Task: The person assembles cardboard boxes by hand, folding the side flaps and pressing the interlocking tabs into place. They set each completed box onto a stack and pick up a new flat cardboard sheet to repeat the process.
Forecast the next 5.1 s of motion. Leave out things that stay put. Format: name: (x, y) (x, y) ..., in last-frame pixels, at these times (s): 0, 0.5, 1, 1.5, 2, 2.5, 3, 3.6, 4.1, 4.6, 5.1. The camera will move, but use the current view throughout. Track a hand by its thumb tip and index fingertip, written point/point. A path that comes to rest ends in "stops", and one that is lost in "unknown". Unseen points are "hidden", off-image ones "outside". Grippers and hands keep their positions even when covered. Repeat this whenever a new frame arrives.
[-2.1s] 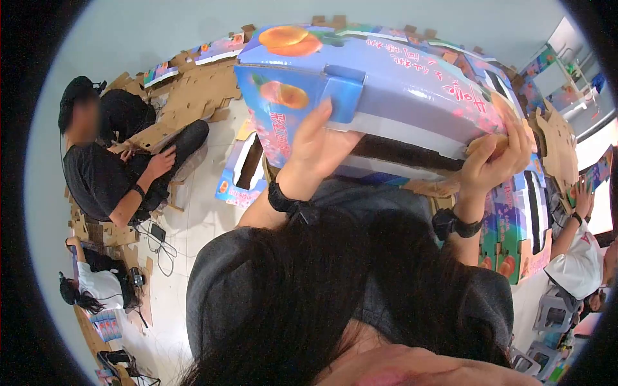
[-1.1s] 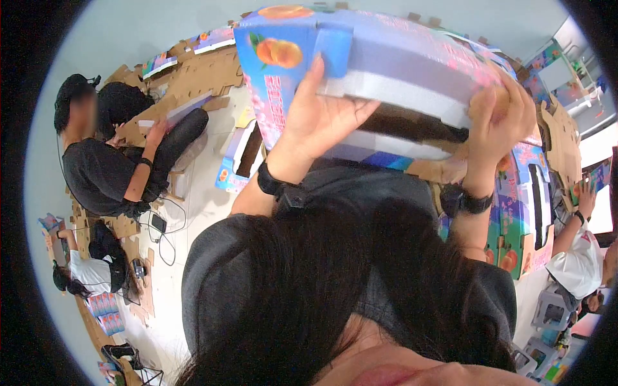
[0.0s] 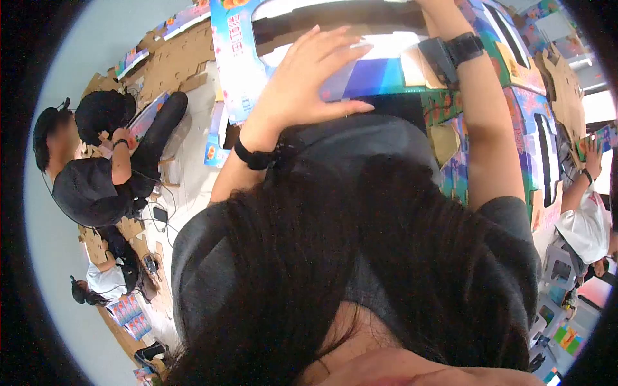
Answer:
peach-print cardboard box: (338, 24) (340, 30) (343, 36) (330, 33) (337, 30) (339, 28) (339, 26) (341, 23) (343, 26) outside (514, 19)

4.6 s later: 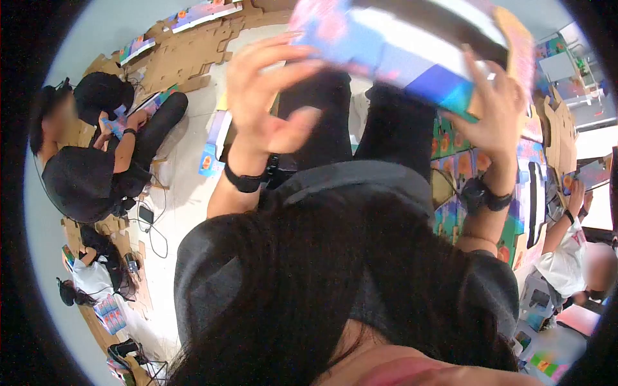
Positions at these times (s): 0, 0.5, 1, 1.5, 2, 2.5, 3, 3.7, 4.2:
peach-print cardboard box: (425, 34) (525, 66) (523, 70) stops
peach-print cardboard box: (217, 143) (217, 143) (217, 143) (239, 109) (236, 108) outside (563, 107) (505, 236) (470, 221)
left hand: (318, 104)/(313, 64) (225, 82)/(211, 71) (262, 105)/(264, 105) (259, 136)/(237, 122) (257, 146)/(233, 124) (261, 74)/(238, 15) (355, 125)/(397, 52) (375, 167)/(387, 113) (368, 195)/(387, 162)
right hand: (454, 110)/(468, 52) (519, 84)/(541, 78) (515, 84)/(536, 72) (422, 59)/(414, 59) (425, 60)/(419, 62) (414, 45)/(415, 23) (416, 115)/(437, 69) (463, 128)/(489, 103) (534, 132)/(540, 123)

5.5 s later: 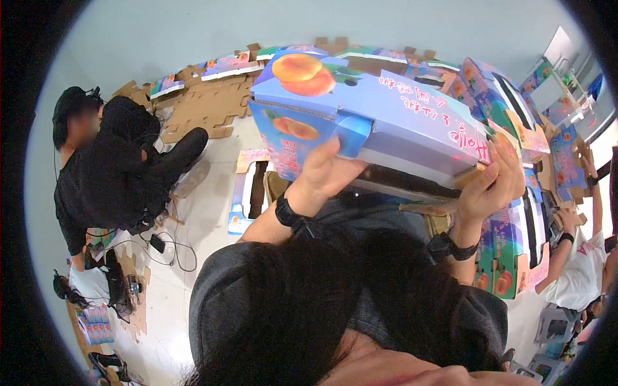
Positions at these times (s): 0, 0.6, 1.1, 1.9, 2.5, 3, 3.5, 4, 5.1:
peach-print cardboard box: (381, 135) (379, 139) (380, 142) (381, 132) (375, 115) (376, 115) (376, 122) (376, 126) (376, 109)
left hand: (329, 140)/(361, 105) (329, 129)/(360, 104) (357, 207)/(396, 179) (384, 185)/(396, 164) (385, 154)/(387, 131) (384, 149)/(386, 127) (379, 167)/(385, 142) (370, 172)/(378, 149) (309, 176)/(307, 177)
right hand: (493, 159)/(491, 141) (491, 154)/(488, 138) (494, 140)/(489, 130) (483, 104)/(481, 105) (429, 52)/(438, 53) (387, 138)/(403, 112) (381, 157)/(399, 149) (379, 158)/(401, 154) (383, 130)/(406, 132)

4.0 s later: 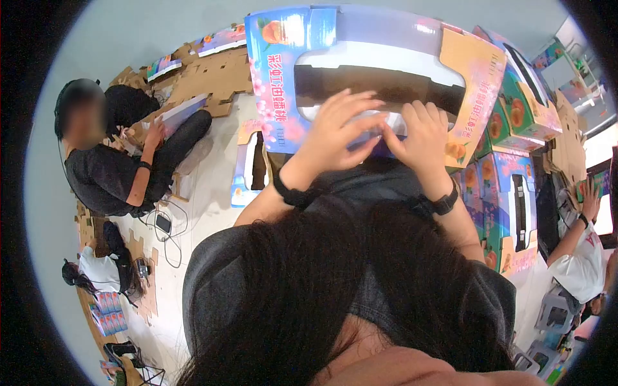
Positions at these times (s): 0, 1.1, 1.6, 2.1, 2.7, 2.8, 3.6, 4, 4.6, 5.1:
peach-print cardboard box: (377, 87) (379, 71) (381, 66) (385, 61) (398, 67) (399, 66) (395, 67) (495, 80) (560, 225) (529, 209)
left hand: (371, 137)/(379, 111) (307, 143)/(306, 144) (321, 147)/(309, 136) (322, 136)/(309, 117) (332, 99)/(328, 90) (330, 98)/(329, 92) (323, 105)/(323, 95) (341, 136)/(308, 79) (346, 131)/(323, 82) (350, 135)/(339, 90)
right hand: (381, 122)/(405, 118) (386, 92)/(411, 95) (389, 94)/(412, 93) (394, 91)/(416, 94) (400, 98)/(421, 100) (398, 100)/(417, 97) (407, 146)/(419, 96) (493, 183)/(547, 140) (537, 264)/(568, 243) (518, 236)/(540, 219)

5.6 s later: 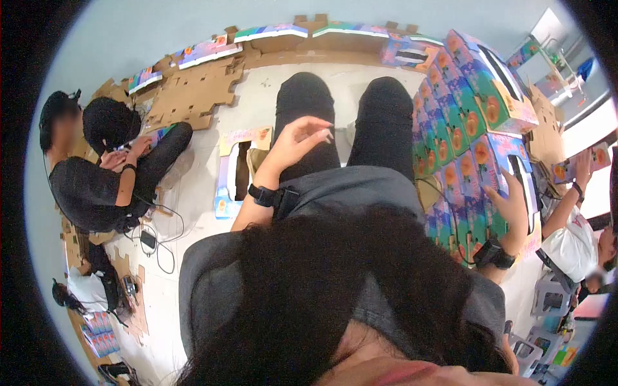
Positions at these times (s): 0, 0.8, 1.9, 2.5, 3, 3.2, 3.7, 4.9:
peach-print cardboard box: (239, 172) (239, 172) (235, 169) (202, 85) (343, 66) (355, 81) (358, 99) (361, 108)
left hand: (322, 133)/(328, 125) (240, 146)/(239, 153) (253, 180)/(237, 180) (214, 112)/(195, 118) (328, 114)/(308, 96) (344, 114)/(327, 98) (339, 129)/(329, 122) (306, 137)/(342, 107)
right hand: (487, 192)/(502, 167) (380, 104)/(407, 110) (373, 98)/(402, 105) (386, 125)/(398, 114) (420, 120)/(427, 107) (383, 108)/(393, 99) (385, 135)/(393, 127) (462, 138)/(481, 113)

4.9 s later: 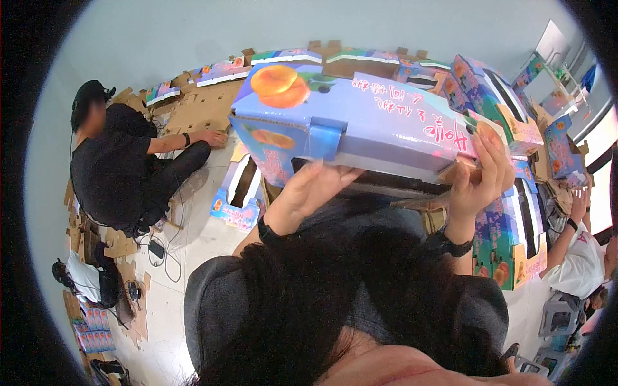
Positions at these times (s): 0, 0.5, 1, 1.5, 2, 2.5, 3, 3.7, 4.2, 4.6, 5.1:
peach-print cardboard box: (367, 135) (360, 137) (364, 134) (365, 134) (370, 132) (363, 111) stops
left hand: (317, 160)/(350, 134) (319, 139)/(339, 110) (320, 133)/(339, 106) (317, 137)/(337, 110) (307, 108)/(348, 107) (364, 178)/(367, 131) (359, 174)/(370, 130) (359, 181)/(365, 132) (318, 155)/(316, 126) (343, 171)/(328, 114) (338, 174)/(349, 135)
right hand: (458, 161)/(477, 136) (457, 158)/(477, 133) (460, 148)/(477, 132) (457, 152)/(476, 135) (456, 117)/(467, 106) (404, 61)/(413, 65) (394, 123)/(402, 111) (381, 133)/(394, 128) stops

